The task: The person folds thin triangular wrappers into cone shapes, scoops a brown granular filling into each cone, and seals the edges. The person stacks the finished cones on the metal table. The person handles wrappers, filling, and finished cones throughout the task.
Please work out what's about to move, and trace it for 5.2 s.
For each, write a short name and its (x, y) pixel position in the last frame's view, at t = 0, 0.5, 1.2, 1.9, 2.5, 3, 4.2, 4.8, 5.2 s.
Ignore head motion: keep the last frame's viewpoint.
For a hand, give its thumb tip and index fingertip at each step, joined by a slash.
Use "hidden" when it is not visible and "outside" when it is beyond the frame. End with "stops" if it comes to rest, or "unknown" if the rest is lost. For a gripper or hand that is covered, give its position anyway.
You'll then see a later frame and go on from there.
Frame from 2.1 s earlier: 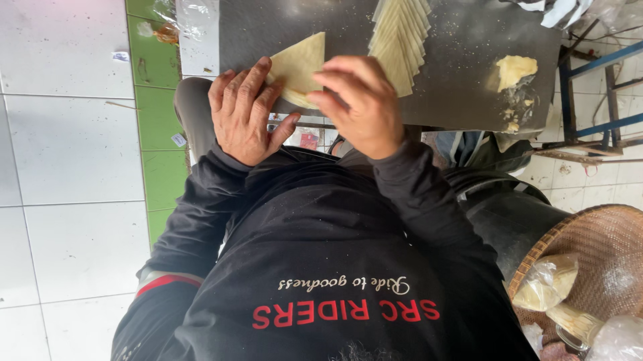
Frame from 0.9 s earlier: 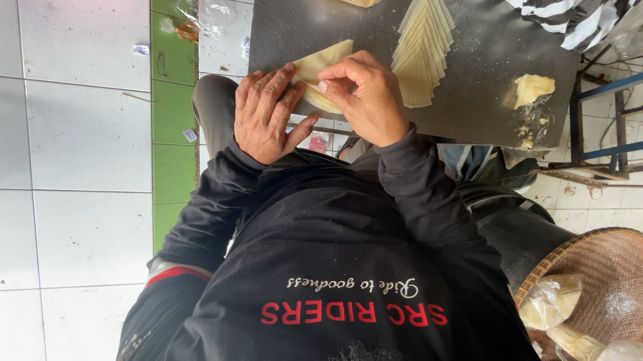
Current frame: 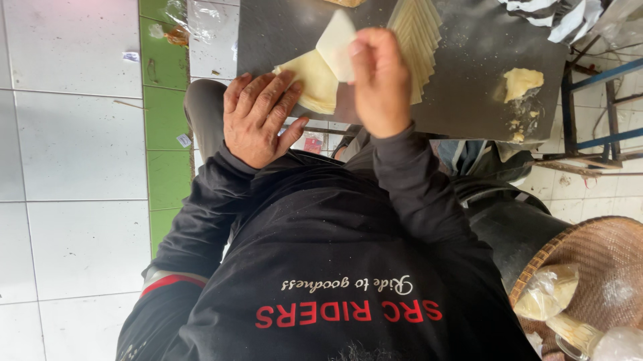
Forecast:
thin triangular pastry wrapper: (340, 46) (403, 73) (398, 79) (397, 88) stops
left hand: (306, 117)/(295, 85) (309, 115)/(297, 82) (308, 116)/(295, 83) (308, 115)/(291, 84) (307, 118)/(289, 86) (310, 114)/(295, 80) (378, 121)/(388, 99) (393, 132)/(398, 99) (395, 140)/(392, 94)
right hand: (360, 46)/(359, 40) (432, 59)/(432, 50) (396, 104)/(398, 95) (381, 115)/(398, 90) (309, 94)/(310, 84) (308, 92)/(312, 72) (525, 107)/(512, 97) (492, 109)/(479, 97) (414, 92)/(389, 71)

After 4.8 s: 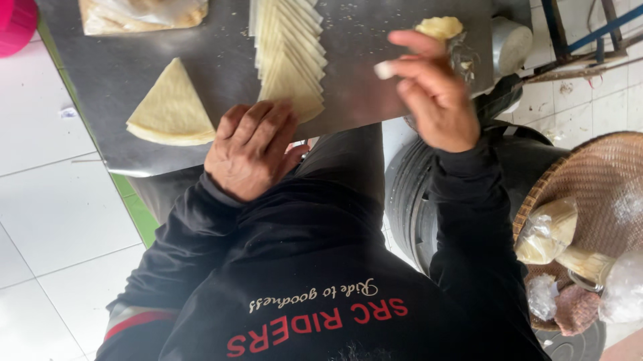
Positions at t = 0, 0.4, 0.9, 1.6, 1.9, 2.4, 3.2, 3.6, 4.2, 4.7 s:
left hand: (303, 145)/(292, 112) (309, 152)/(286, 108) (308, 149)/(287, 110) (305, 148)/(288, 110) (304, 147)/(289, 108) (303, 147)/(288, 107) (317, 139)/(271, 80) (315, 137)/(270, 80) stops
right hand: (409, 82)/(388, 75) (321, 91)/(288, 78) (320, 88)/(303, 62) (319, 108)/(287, 75) (311, 95)/(278, 70) (313, 74)/(282, 53) (311, 63)/(282, 45) (303, 46)/(275, 29) (294, 11)/outside outside

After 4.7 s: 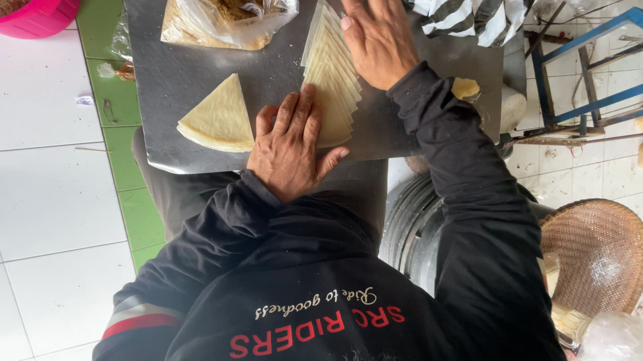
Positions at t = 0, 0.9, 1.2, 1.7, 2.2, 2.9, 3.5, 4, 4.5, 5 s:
left hand: (345, 150)/(314, 100) (341, 137)/(316, 103) (307, 106)/(292, 72) (307, 93)/(302, 60) (304, 92)/(300, 59) (300, 94)/(299, 58) (301, 97)/(298, 58) (298, 97)/(298, 58) (300, 88)/(295, 59) (255, 156)/(260, 141)
right hand: (347, 20)/outside (471, 121)/(460, 96) (471, 115)/(453, 105) (353, 67)/(325, 42) (359, 51)/(329, 26) (365, 34)/(322, 33) (372, 24)/(324, 4) (355, 17)/outside (397, 87)/(397, 56) (432, 179)/(433, 151)

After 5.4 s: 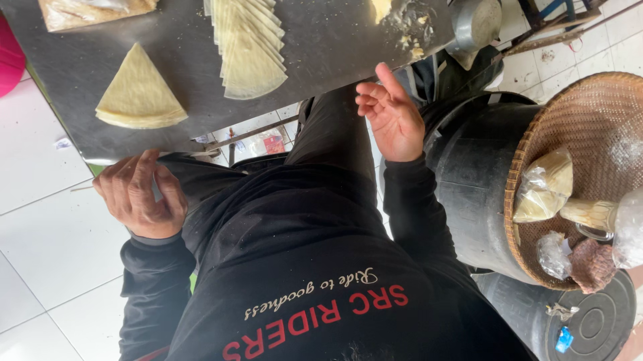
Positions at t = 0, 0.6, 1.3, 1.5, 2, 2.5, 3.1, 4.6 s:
left hand: (156, 165)/(150, 148) (169, 146)/(165, 135) (89, 96)/(81, 91) (76, 91)/(70, 84) (159, 55)/(128, 18) (158, 69)/(140, 49) (153, 66)/(132, 50) (147, 62)/(132, 56)
right hand: (394, 101)/(382, 65) (385, 86)/(401, 60) (382, 60)/(388, 37) (369, 61)/(383, 30) outside outside outside outside

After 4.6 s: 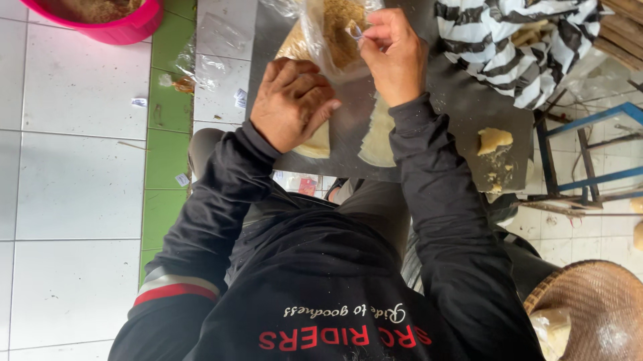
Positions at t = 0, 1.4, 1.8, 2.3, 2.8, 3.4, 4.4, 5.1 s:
small plastic spoon: (355, 32) hidden hidden (408, 141) (356, 45) (346, 40) (395, 145) (411, 126)
left hand: (338, 104)/(327, 93) (366, 159)/(363, 153) (366, 159)/(362, 150) (366, 159)/(364, 152) (323, 136)/(323, 124) (312, 128)/(310, 117) (368, 163)/(365, 150) (363, 161)/(361, 156)
right hand: (365, 39)/(374, 19) (402, 151)/(391, 136) (409, 151)/(396, 136) (416, 140)/(415, 121) (367, 38)/(365, 37) (361, 36)/(359, 37) (401, 141)/(397, 129) (422, 127)/(427, 108)

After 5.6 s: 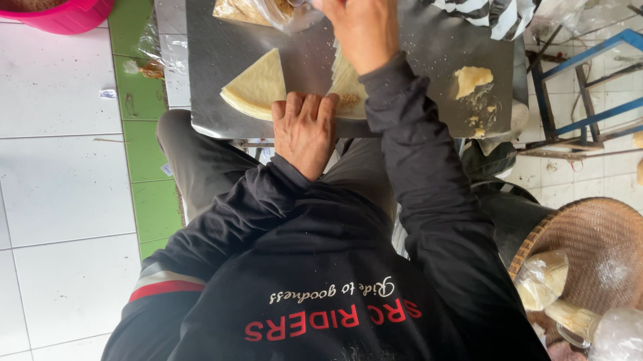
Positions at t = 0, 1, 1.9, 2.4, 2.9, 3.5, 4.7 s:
thin triangular pastry wrapper: (349, 96) (349, 96) (356, 96) (360, 94) (364, 91) (369, 86) (373, 68)
left hand: (329, 117)/(334, 95) (330, 111)/(342, 83) (335, 110)/(338, 94) (334, 110)/(330, 107) (348, 105)/(350, 99) (354, 108)/(368, 89) (358, 81)/(370, 67)
right hand: outside/(337, 1) (372, 115)/(394, 82) (371, 113)/(393, 86) (371, 110)/(392, 86) (369, 112)/(387, 90) (367, 113)/(390, 83) (378, 86)/(392, 46)

